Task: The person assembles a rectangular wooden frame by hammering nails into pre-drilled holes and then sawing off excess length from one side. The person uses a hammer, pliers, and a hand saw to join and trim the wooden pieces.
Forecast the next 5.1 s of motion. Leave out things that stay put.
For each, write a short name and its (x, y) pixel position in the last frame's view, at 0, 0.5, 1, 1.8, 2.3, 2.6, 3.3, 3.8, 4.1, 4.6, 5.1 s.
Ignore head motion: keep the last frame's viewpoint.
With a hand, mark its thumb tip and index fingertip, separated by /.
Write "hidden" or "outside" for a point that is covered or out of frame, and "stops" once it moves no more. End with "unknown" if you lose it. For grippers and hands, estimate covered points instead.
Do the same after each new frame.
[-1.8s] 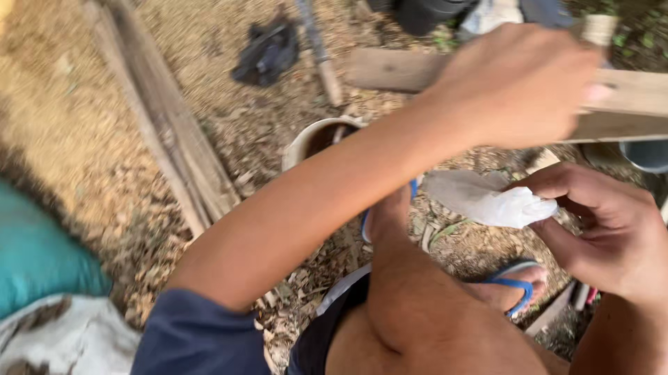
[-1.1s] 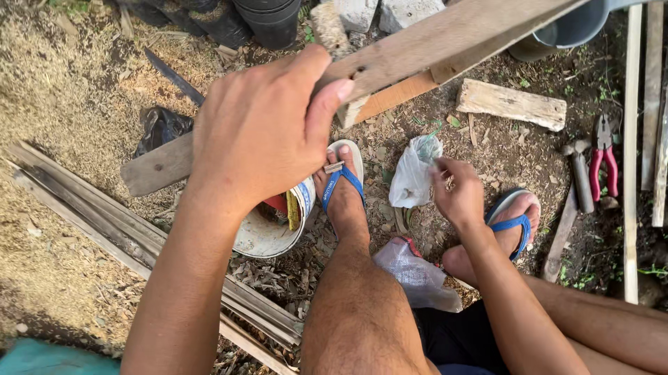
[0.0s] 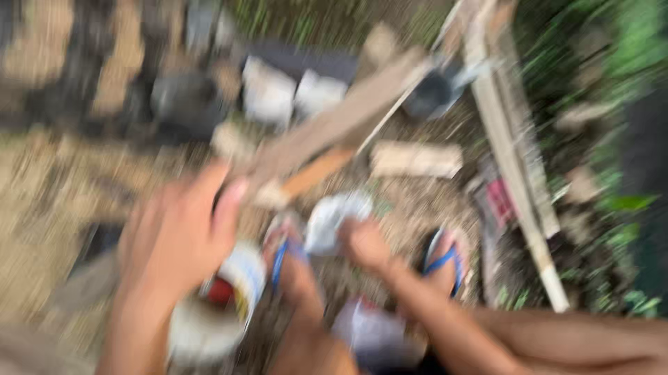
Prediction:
wooden frame: (308, 146) (324, 130) (295, 157) (284, 153) (264, 180) (262, 185) (258, 175) (254, 179) (239, 177) (235, 165) (228, 167)
white plastic bag of nails: (334, 221) (378, 194) (356, 211) (346, 200) (344, 213) (344, 213) (341, 208) (339, 221) stops
left hand: (237, 187)/(224, 167) (229, 187)/(219, 163) (212, 213)/(202, 205) (196, 218)/(185, 207) (207, 222)/(177, 203) (203, 227)/(187, 199) (218, 236)/(194, 186) (222, 243)/(191, 194) (208, 243)/(179, 194) (206, 239)/(172, 190) (201, 235)/(168, 188)
right hand: (346, 241)/(349, 237) (419, 194)/(421, 197) (334, 240)/(336, 222) (342, 218)/(336, 208) (369, 196)/(366, 192) (359, 202)/(357, 195) (339, 214)/(331, 207) (347, 212)/(344, 206) (362, 214)/(359, 214) (352, 220)/(351, 216) (368, 203)/(366, 202)

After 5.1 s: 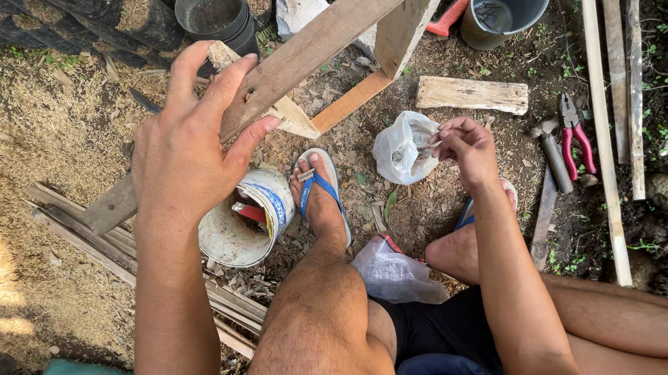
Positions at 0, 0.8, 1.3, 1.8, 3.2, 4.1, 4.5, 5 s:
wooden frame: (313, 48) (304, 55) (304, 39) (259, 109) (263, 100) (289, 71) (283, 71) (269, 84)
hammer: (553, 154) (553, 154) (553, 154) (553, 154) (553, 154) (541, 144) (547, 124) (379, 89)
small metal nail: (428, 146) (427, 156) (427, 126) (249, 97) (247, 110) (245, 105) stops
left hand: (277, 126)/(248, 63) (277, 126)/(247, 62) (254, 104)/(209, 42) (240, 118)/(218, 110) (247, 113)/(236, 109) (244, 113)/(239, 109) (246, 106)/(239, 107) (245, 113)/(237, 108)
right hand: (443, 133)/(442, 132) (427, 163)/(429, 156) (427, 135)/(432, 117) (268, 83)/(268, 85) (522, 178)/(556, 179) (537, 162)/(563, 147) (537, 139)/(536, 142) (402, 132)/(393, 96)

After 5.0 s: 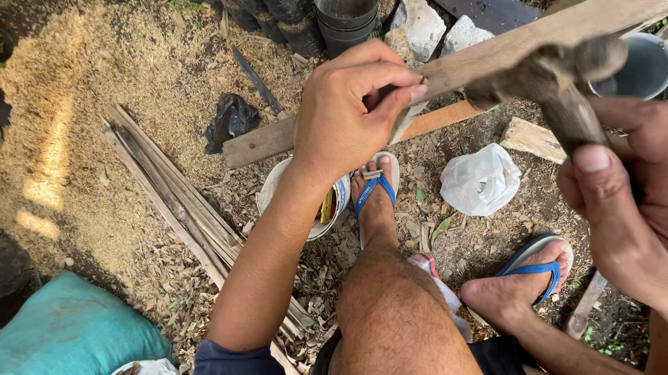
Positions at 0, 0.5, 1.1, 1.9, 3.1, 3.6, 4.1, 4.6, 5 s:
wooden frame: (464, 68) (443, 74) (435, 85) (436, 84) (454, 68) (444, 79) (430, 94) (444, 93) (441, 96)
hammer: (564, 104) (543, 56) (519, 71) (515, 69) (492, 17) (572, 45) (568, 79) (604, 72) (634, 67)
small metal nail: (424, 80) (422, 81) (419, 91) (424, 89) (421, 104) stops
left hand: (421, 89)/(418, 82) (414, 90)/(414, 85) (414, 95)/(413, 92) (419, 96)/(408, 91) (363, 79)/(336, 100) (357, 85)/(340, 119) (362, 92)/(343, 129) (362, 99)/(340, 141) (362, 98)/(342, 138)
right hand: (592, 150)/(577, 115) (521, 117)/(514, 74) (513, 138)/(500, 98) (495, 130)/(500, 85) (468, 64)/(509, 16) (537, 132)/(535, 75) (565, 245)/(570, 250) (549, 279)/(550, 288) (554, 270)/(551, 281)

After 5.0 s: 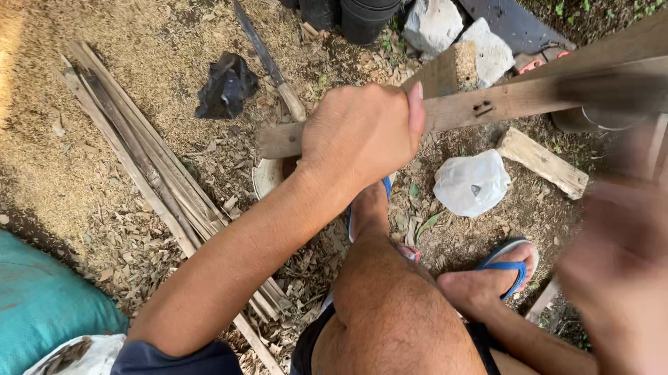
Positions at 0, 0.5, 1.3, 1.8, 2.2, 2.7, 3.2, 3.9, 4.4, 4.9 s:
wooden frame: (501, 102) (504, 101) (496, 112) (562, 97) (557, 82) (538, 86) (558, 73) (564, 105) (532, 123) (512, 141)
hammer: (626, 99) (644, 62) (606, 79) (537, 120) (567, 190) (524, 223) (523, 228) stops
red-handled pliers: (597, 237) (597, 237) (597, 237) (597, 237) (597, 237) (597, 237) (609, 229) (628, 218) (609, 188) (602, 206)
left hand: (419, 90)/(381, 128) (418, 92)/(380, 133) (423, 101)/(385, 128) (448, 128)/(425, 86) (462, 123)/(434, 85) (461, 128)/(416, 103) (462, 121)/(421, 98) (487, 144)/(440, 119) (472, 156)/(432, 136) (425, 161)/(419, 160)
right hand: (525, 271)/(522, 281) (517, 277)/(516, 287) (556, 188)/(554, 191) (550, 143)/(525, 156) (559, 206)/(548, 206) (517, 222)/(507, 227) unknown

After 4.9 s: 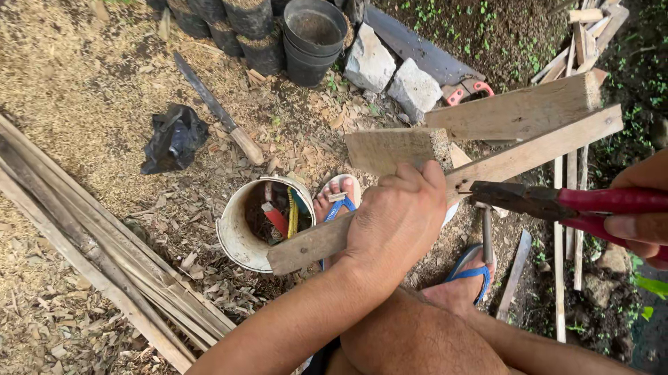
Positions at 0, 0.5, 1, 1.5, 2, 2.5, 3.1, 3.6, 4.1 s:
wooden frame: (496, 161) (493, 176) (489, 180) (488, 185) (485, 176) (480, 126) (485, 118) (479, 113) (465, 67)
hammer: (486, 229) (486, 229) (486, 229) (486, 229) (486, 229) (486, 229) (489, 223) (492, 221) (512, 205)
red-handled pliers: (560, 207) (568, 231) (579, 238) (590, 267) (574, 251) (458, 259) (400, 266) stops
small metal nail: (464, 192) (468, 203) (473, 211) (478, 222) (467, 205) (457, 133) stops
left hand: (417, 189)/(413, 189) (415, 192)/(412, 202) (410, 198)/(413, 208) (419, 209)/(414, 215) (407, 187)/(405, 197) (435, 164)/(403, 98) (425, 158)/(438, 99) (416, 154)/(431, 89) (399, 71)/(407, 22)

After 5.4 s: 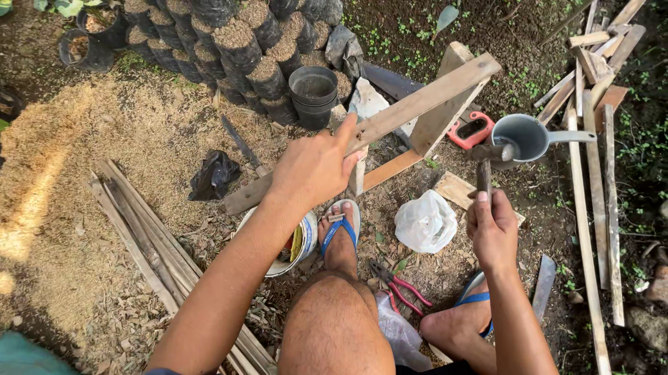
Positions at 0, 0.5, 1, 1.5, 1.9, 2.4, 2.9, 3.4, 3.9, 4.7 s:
wooden frame: (407, 109) (402, 118) (397, 114) (420, 120) (423, 129) (410, 149) (413, 156) (409, 161) stops
hammer: (485, 172) (470, 144) (432, 140) (419, 146) (408, 156) (412, 178) (407, 193) (489, 185) (440, 201) (464, 186)
left hand: (358, 155)/(348, 113) (360, 162)/(349, 115) (352, 165)/(329, 150) (355, 173)/(341, 138) (366, 178)/(354, 147) (373, 195)/(346, 187) (380, 200)/(352, 190) (379, 204)/(354, 192) (378, 205)/(353, 193) (371, 205)/(352, 194)
right hand: (481, 194)/(472, 200) (483, 171)/(460, 168) (445, 183)/(447, 171) (423, 187)/(422, 161) (431, 200)/(432, 167) (448, 222)/(448, 186) (450, 227)/(453, 189) (478, 241)/(490, 208) (470, 244)/(479, 213) (462, 238)/(472, 208)

